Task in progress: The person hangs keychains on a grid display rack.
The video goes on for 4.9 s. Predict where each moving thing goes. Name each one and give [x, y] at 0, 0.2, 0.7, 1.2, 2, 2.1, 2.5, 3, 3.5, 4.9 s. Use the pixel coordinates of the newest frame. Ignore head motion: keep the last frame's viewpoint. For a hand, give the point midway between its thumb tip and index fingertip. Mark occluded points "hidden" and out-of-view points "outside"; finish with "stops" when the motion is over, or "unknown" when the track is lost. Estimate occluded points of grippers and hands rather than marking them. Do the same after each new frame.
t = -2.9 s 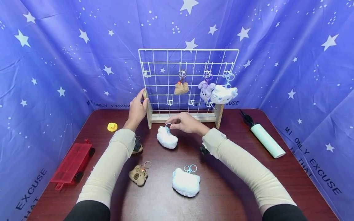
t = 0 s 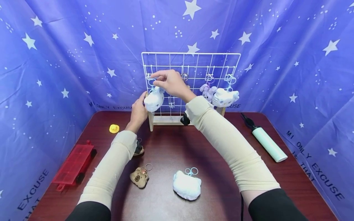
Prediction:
left hand: [149, 98] [149, 101] [148, 100] [149, 98] [148, 101] [148, 100] [146, 104] [141, 123] [140, 137] [139, 140]
right hand: [153, 79] [150, 78] [148, 77] [150, 77] [161, 87] [163, 90] [182, 104] [208, 115] [224, 117] [224, 118]

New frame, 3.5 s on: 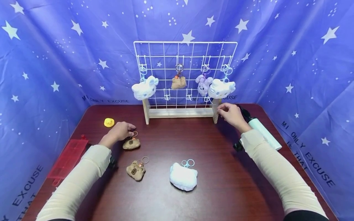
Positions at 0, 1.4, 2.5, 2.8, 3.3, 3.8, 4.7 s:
brown plush capybara keychain: [132, 144] [131, 145] [152, 135] [156, 131] [163, 122] [165, 115] [167, 114]
left hand: [135, 132] [134, 134] [151, 123] [158, 118] [165, 108] [168, 101] [169, 100]

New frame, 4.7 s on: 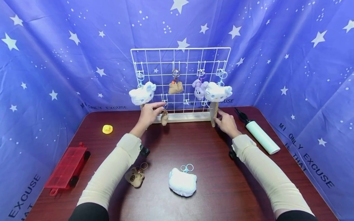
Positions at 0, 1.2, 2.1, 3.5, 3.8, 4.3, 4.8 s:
brown plush capybara keychain: [135, 177] [135, 177] [135, 177] [133, 178] [134, 178] [138, 174] [147, 167]
left hand: [166, 105] [153, 127] [149, 154] [145, 167] [148, 166] [152, 160] [155, 154]

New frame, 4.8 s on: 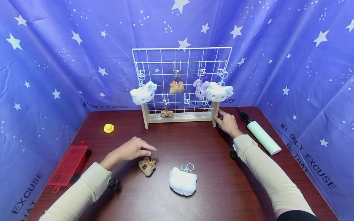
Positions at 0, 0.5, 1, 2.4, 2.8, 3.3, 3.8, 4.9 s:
brown plush capybara keychain: [147, 166] [158, 159] [168, 149] [185, 125] [189, 120] [187, 117] [187, 116] [188, 112]
left hand: [156, 153] [162, 147] [169, 138] [189, 112] [193, 106] [192, 104] [191, 104] [185, 111]

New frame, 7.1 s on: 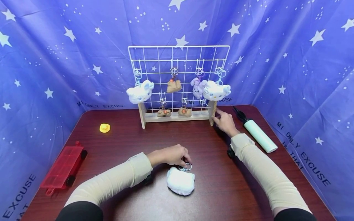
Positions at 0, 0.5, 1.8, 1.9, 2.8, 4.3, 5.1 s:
white plush cat keychain: [181, 181] [181, 181] [181, 181] [181, 181] [181, 181] [200, 144] [205, 128]
left hand: [192, 168] [190, 168] [188, 169] [188, 168] [193, 163] [209, 130] [211, 114]

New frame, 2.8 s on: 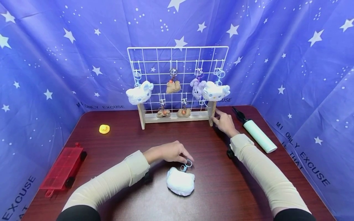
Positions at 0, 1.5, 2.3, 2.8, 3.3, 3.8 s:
white plush cat keychain: [181, 182] [200, 145] [205, 128] [206, 123] [205, 122] [204, 120]
left hand: [193, 163] [208, 131] [211, 115] [212, 108] [210, 106] [209, 107]

